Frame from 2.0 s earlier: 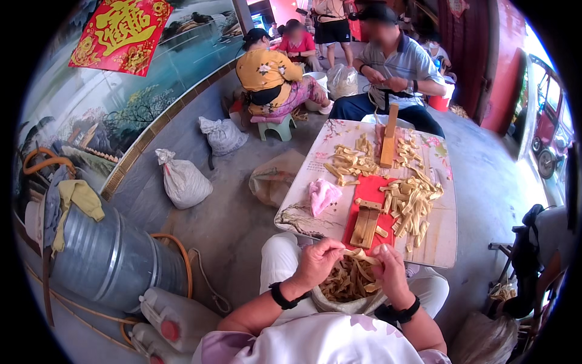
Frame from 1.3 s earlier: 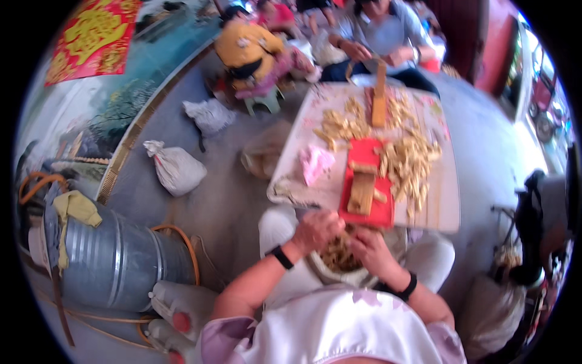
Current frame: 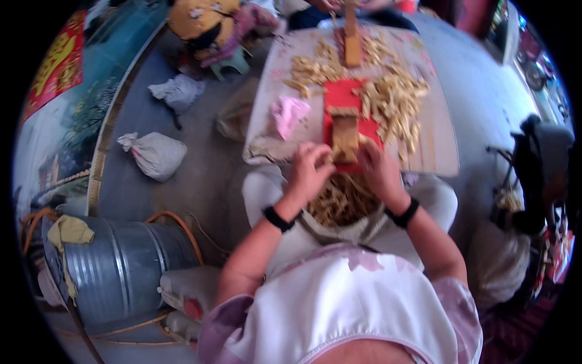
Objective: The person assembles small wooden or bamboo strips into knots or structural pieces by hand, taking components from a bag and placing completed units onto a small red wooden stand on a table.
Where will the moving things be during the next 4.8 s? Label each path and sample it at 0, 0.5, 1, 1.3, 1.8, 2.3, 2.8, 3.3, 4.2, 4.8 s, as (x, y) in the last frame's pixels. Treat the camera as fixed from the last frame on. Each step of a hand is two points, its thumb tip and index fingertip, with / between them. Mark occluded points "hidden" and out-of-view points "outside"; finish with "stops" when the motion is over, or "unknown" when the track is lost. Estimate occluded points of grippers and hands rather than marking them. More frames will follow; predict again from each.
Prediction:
long pale yellow strip: (362, 139) (332, 192) (332, 183) (328, 177) (335, 184) (344, 164) (337, 181) (339, 154) (339, 156) (337, 170)
left hand: (334, 158)/(331, 152) (330, 166)/(338, 167) (324, 173)/(330, 161) (320, 167)/(326, 153) (330, 168)/(330, 164) (321, 161)/(322, 154) (327, 180)/(334, 168) (332, 151)/(334, 147) (340, 178)/(340, 174) (336, 183)/(342, 178)
right hand: (359, 148)/(363, 144) (330, 184)/(330, 178) (337, 161)/(338, 171) (332, 170)/(332, 169) (337, 180)/(333, 174) (376, 139)/(367, 154) (338, 176)/(341, 182) (350, 152)/(352, 156) (347, 166)/(348, 159) (339, 162)/(342, 168)

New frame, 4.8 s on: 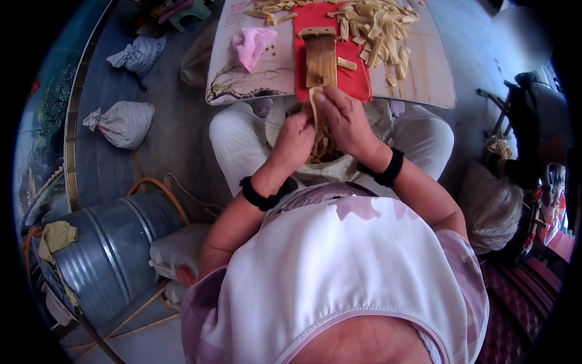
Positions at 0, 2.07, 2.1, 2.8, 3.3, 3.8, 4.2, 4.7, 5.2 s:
long pale yellow strip: (316, 102) (324, 104) (324, 104) (321, 68) (336, 67) (419, 114) (363, 132) (317, 110) (316, 109)
small knotted yellow strip piece: hidden hidden hidden hidden (302, 80) (292, 90) (292, 91) hidden hidden
left hand: (316, 116)/(322, 110) (310, 111)/(319, 90) (310, 112)/(320, 93) (307, 64)/(310, 62) (300, 95)/(299, 82) (336, 134)/(330, 139) (295, 111)/(291, 92) (321, 115)/(331, 135) (324, 123)/(334, 120)
right hand: (317, 92)/(321, 99) (325, 95)/(326, 107) (323, 97)/(325, 110) (335, 60)/(335, 70) (340, 70)/(344, 75) unknown

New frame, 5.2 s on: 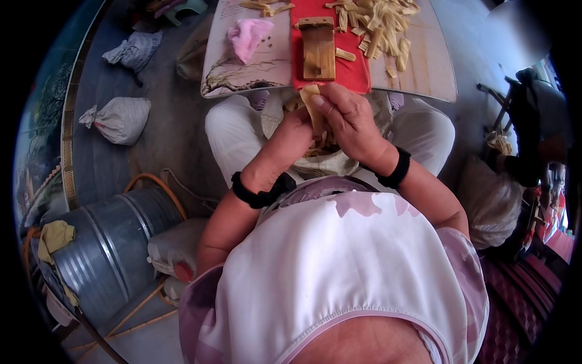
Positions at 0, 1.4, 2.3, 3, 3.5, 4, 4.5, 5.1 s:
long pale yellow strip: (312, 102) (317, 88) (304, 89) (318, 56) (291, 112) (314, 97) (311, 94) (319, 88)
left hand: (320, 117)/(331, 113) (293, 86)/(292, 81) (294, 83)/(297, 77) (304, 53)/(305, 57) (309, 98)/(327, 103) (305, 105)/(309, 91) (305, 96)/(311, 88) (301, 82)/(300, 79)
right hand: (313, 93)/(316, 94) (356, 61)/(344, 78) (315, 88)/(315, 97) (327, 48)/(330, 56) (305, 114)/(305, 104) (315, 89)/(316, 94) (316, 99)/(321, 96) (345, 69)/(336, 77)

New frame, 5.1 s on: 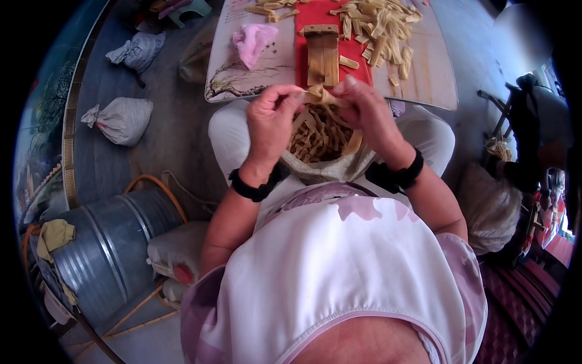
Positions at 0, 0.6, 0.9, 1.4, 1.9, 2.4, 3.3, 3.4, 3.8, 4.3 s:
long pale yellow strip: (321, 96) (319, 128) (300, 129) (318, 75) (321, 63) (308, 98) (309, 116) (313, 120) (287, 113) (280, 110)
left hand: (303, 89)/(303, 86) (308, 127)/(311, 119) (291, 111)/(285, 109) (307, 69)/(310, 66) (302, 57)/(302, 58) (311, 105)/(325, 113) (295, 103)/(299, 84) (297, 109)/(306, 89) (283, 110)/(289, 101) (277, 110)/(282, 105)
right hand: (348, 77)/(338, 85) (320, 126)/(326, 130) (310, 133)/(318, 132) (333, 71)/(338, 78) (330, 65)/(337, 69) (315, 100)/(315, 93) (312, 89)/(312, 96) (315, 90)/(315, 98) (303, 120)/(314, 111) (296, 118)/(289, 112)

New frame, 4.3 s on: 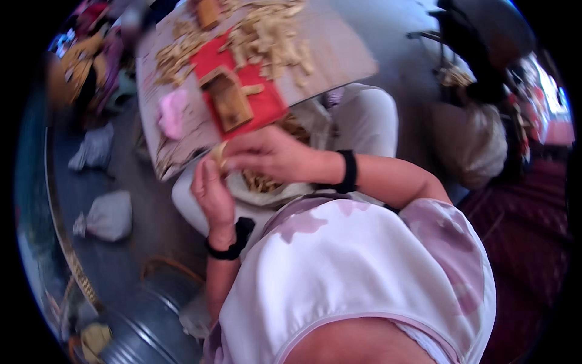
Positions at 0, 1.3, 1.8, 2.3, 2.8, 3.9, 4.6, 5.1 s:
long pale yellow strip: (219, 155) (238, 131) (236, 101) (237, 108) (243, 137) (240, 131) (246, 130) (245, 148)
left hand: (220, 154)/(224, 147) (231, 124)/(230, 116) (220, 104)/(224, 101) (245, 134)/(244, 128) (252, 138)/(262, 134) (234, 131)/(236, 123) (230, 137)/(221, 123) (231, 139)/(233, 127)
right hand: (231, 157)/(225, 154) (242, 135)/(252, 140) (241, 90)/(247, 95) (251, 108)/(253, 102) (238, 136)/(242, 135) (240, 128)/(235, 133) (262, 106)/(265, 116) (248, 153)/(255, 154)

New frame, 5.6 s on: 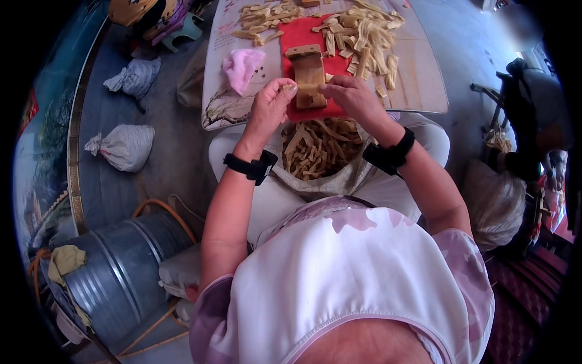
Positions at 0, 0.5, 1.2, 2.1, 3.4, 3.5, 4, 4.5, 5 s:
long pale yellow strip: (309, 86) (321, 83) (298, 131) (303, 111) (240, 126) (249, 129) (303, 123) (307, 142) (291, 110)
left hand: (295, 82)/(298, 81) (288, 91)/(284, 90) (303, 121)/(316, 123) (289, 125)/(297, 106) (245, 129)/(249, 119) (258, 125)/(262, 118) (294, 133)/(287, 121) (298, 134)/(301, 125) (275, 110)/(279, 105)
right hand: (324, 79)/(327, 87) (328, 81)/(335, 86) (302, 143)/(298, 135) (294, 133)/(309, 122) (257, 123)/(264, 129) (267, 126)/(269, 130) (334, 107)/(336, 114) (310, 142)/(318, 153) (301, 97)/(302, 106)

